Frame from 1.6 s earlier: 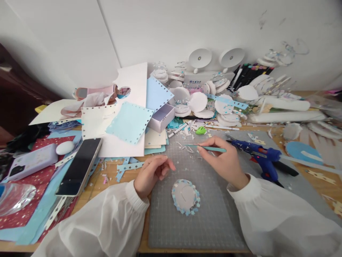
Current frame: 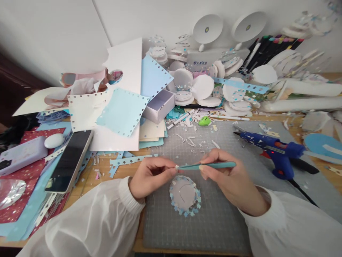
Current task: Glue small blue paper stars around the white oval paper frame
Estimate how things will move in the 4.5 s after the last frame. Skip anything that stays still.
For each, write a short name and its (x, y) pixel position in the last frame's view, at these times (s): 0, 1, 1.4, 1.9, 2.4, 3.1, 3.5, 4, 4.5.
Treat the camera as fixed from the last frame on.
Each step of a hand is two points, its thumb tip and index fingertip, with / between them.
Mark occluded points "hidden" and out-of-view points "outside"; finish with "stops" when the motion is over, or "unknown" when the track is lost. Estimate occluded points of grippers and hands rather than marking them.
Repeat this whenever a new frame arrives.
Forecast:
teal tweezers: (209, 166) (211, 164) (196, 178) (169, 178) (164, 183) (161, 189) (164, 192) stops
blue hot glue gun: (277, 148) (277, 148) (277, 148) (277, 148) (277, 148) (244, 138) (233, 150) (228, 155) (227, 155)
small pale paper star: (177, 167) (179, 164) (171, 150) (158, 145) (166, 149) (171, 155) (177, 161) (178, 163) (178, 164)
left hand: (178, 171)/(182, 173) (180, 171)/(183, 176) (176, 165)/(169, 187) (165, 154)/(170, 170) (169, 158)/(169, 179) (174, 163)/(167, 186) (178, 171)/(168, 193) (181, 174)/(169, 195) (181, 173)/(169, 196)
right hand: (200, 166)/(205, 167) (202, 163)/(207, 164) (190, 180)/(181, 187) (205, 197)/(184, 192) (284, 181)/(299, 171) (227, 149)/(243, 154) (219, 160)/(230, 165) (219, 163)/(226, 169) (220, 164)/(226, 171)

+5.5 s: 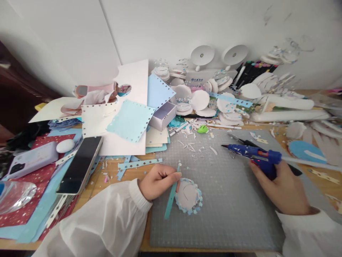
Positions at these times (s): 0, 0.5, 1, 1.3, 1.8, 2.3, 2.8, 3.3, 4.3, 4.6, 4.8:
teal tweezers: (172, 194) (174, 195) (175, 191) (197, 174) (213, 164) (210, 166) (208, 165) (208, 165) stops
small pale paper star: (180, 164) (175, 161) (176, 156) (178, 153) (194, 179) (192, 180) (191, 180) (193, 181) hidden hidden hidden
left hand: (184, 173)/(177, 193) (180, 168)/(181, 190) (172, 159)/(160, 178) (173, 156)/(173, 178) (187, 186)/(183, 191) (186, 186)/(183, 193) (188, 184)/(183, 193) (189, 182)/(181, 191) (189, 181)/(178, 188) (191, 186)/(176, 188) (190, 184)/(175, 187)
right hand: (250, 163)/(261, 163) (259, 199)/(255, 185) (172, 184)/(167, 181) (193, 170)/(184, 171) (210, 163)/(211, 163) (207, 166)/(209, 166) (206, 164)/(208, 165) (207, 163)/(208, 164) (206, 161)/(207, 163) (207, 161)/(208, 162) (209, 158)/(209, 159)

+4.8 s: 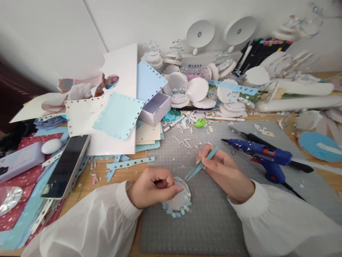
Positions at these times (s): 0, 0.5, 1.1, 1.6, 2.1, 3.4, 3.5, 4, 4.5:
teal tweezers: (203, 163) (251, 155) (238, 146) (222, 142) (228, 153) (209, 167) stops
small blue paper star: hidden hidden hidden hidden (197, 144) (177, 171) (176, 171) (177, 172) (176, 174)
left hand: (182, 187)/(165, 191) (182, 186)/(166, 193) (182, 187)/(171, 195) (178, 181)/(183, 185) (168, 163)/(177, 171) (176, 175)/(176, 177) (176, 175)/(176, 176) (176, 175)/(178, 178) (177, 177)/(178, 180)
right hand: (204, 158)/(205, 159) (227, 149)/(234, 150) (223, 142)/(226, 140) (216, 139)/(215, 141) (213, 150)/(218, 150) (204, 168)/(210, 167) (203, 168)/(209, 167) (203, 166)/(209, 165) (202, 168)/(208, 168)

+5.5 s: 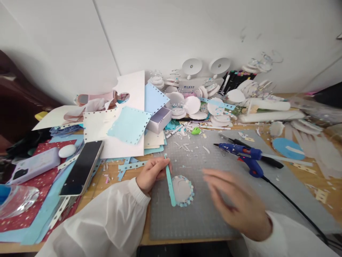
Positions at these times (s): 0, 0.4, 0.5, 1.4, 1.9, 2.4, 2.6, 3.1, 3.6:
teal tweezers: (170, 183) (163, 187) (163, 188) (169, 190) stops
blue hot glue gun: (245, 153) (245, 153) (244, 154) (209, 155) stops
small blue paper star: (166, 155) (170, 158) (171, 160) (176, 165) stops
left hand: (171, 159)/(170, 174) (173, 161)/(167, 180) (174, 163)/(168, 182) (180, 169)/(172, 186) stops
right hand: (215, 187)/(205, 180) (246, 168)/(252, 163) (242, 165)/(248, 164) (206, 165)/(213, 170) stops

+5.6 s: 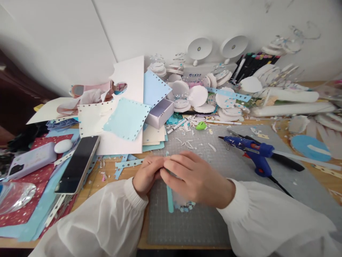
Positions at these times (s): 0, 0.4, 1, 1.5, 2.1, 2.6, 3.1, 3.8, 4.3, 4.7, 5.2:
teal tweezers: (169, 188) (222, 160) (209, 164) (206, 165) (202, 164) (203, 164) (208, 158) (204, 185) stops
white oval paper frame with blue stars: (183, 200) (183, 200) (184, 190) (183, 190) (182, 188) (183, 188) (182, 188) (183, 186) (183, 186) (183, 185) (183, 182)
small blue paper star: (167, 153) (186, 156) (187, 179) (185, 181) (185, 181) (186, 181) hidden hidden hidden hidden hidden
left hand: (169, 156)/(159, 172) (173, 162)/(173, 177) (187, 201)/(178, 186) (185, 195)/(178, 188) (185, 193)/(178, 189) (184, 193)/(179, 189) (184, 193)/(179, 189) (182, 184)/(178, 185) (182, 180)/(177, 184) (182, 181)/(178, 184) (181, 177)/(176, 185)
right hand: (167, 177)/(163, 174) (203, 160)/(201, 159) (201, 166)/(200, 168) (199, 166)/(198, 169) (196, 166)/(197, 167) (198, 165)/(197, 166) (204, 157)/(203, 157) (193, 181)/(193, 184) (189, 185)/(189, 188) (188, 184)/(191, 187) (188, 182)/(188, 184)

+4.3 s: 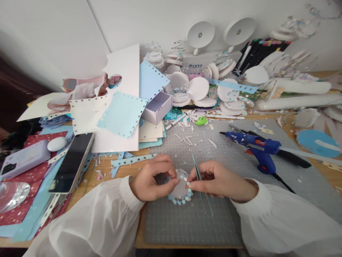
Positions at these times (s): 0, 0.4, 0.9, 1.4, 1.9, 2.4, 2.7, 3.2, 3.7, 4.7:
teal tweezers: (201, 184) (201, 183) (201, 183) (201, 182) (201, 182) (201, 182) (200, 180) (201, 179) (200, 179) (204, 176)
white oval paper frame with blue stars: (180, 187) (179, 187) (180, 183) (179, 180) (179, 179) (178, 177) (179, 178) (178, 176) (180, 179) (178, 180)
left hand: (180, 180)/(175, 184) (180, 180)/(175, 184) (179, 177)/(174, 184) (178, 174)/(172, 182) (178, 173)/(173, 182) (176, 169)/(172, 178) stops
right hand: (187, 185)/(188, 187) (186, 184)/(189, 186) (186, 182)/(186, 183) (186, 181)/(188, 183) (186, 182)/(188, 183) (186, 181)/(186, 181) (186, 182)/(188, 183) (187, 177)/(185, 176) (186, 180)/(190, 180) (190, 168)/(189, 174)

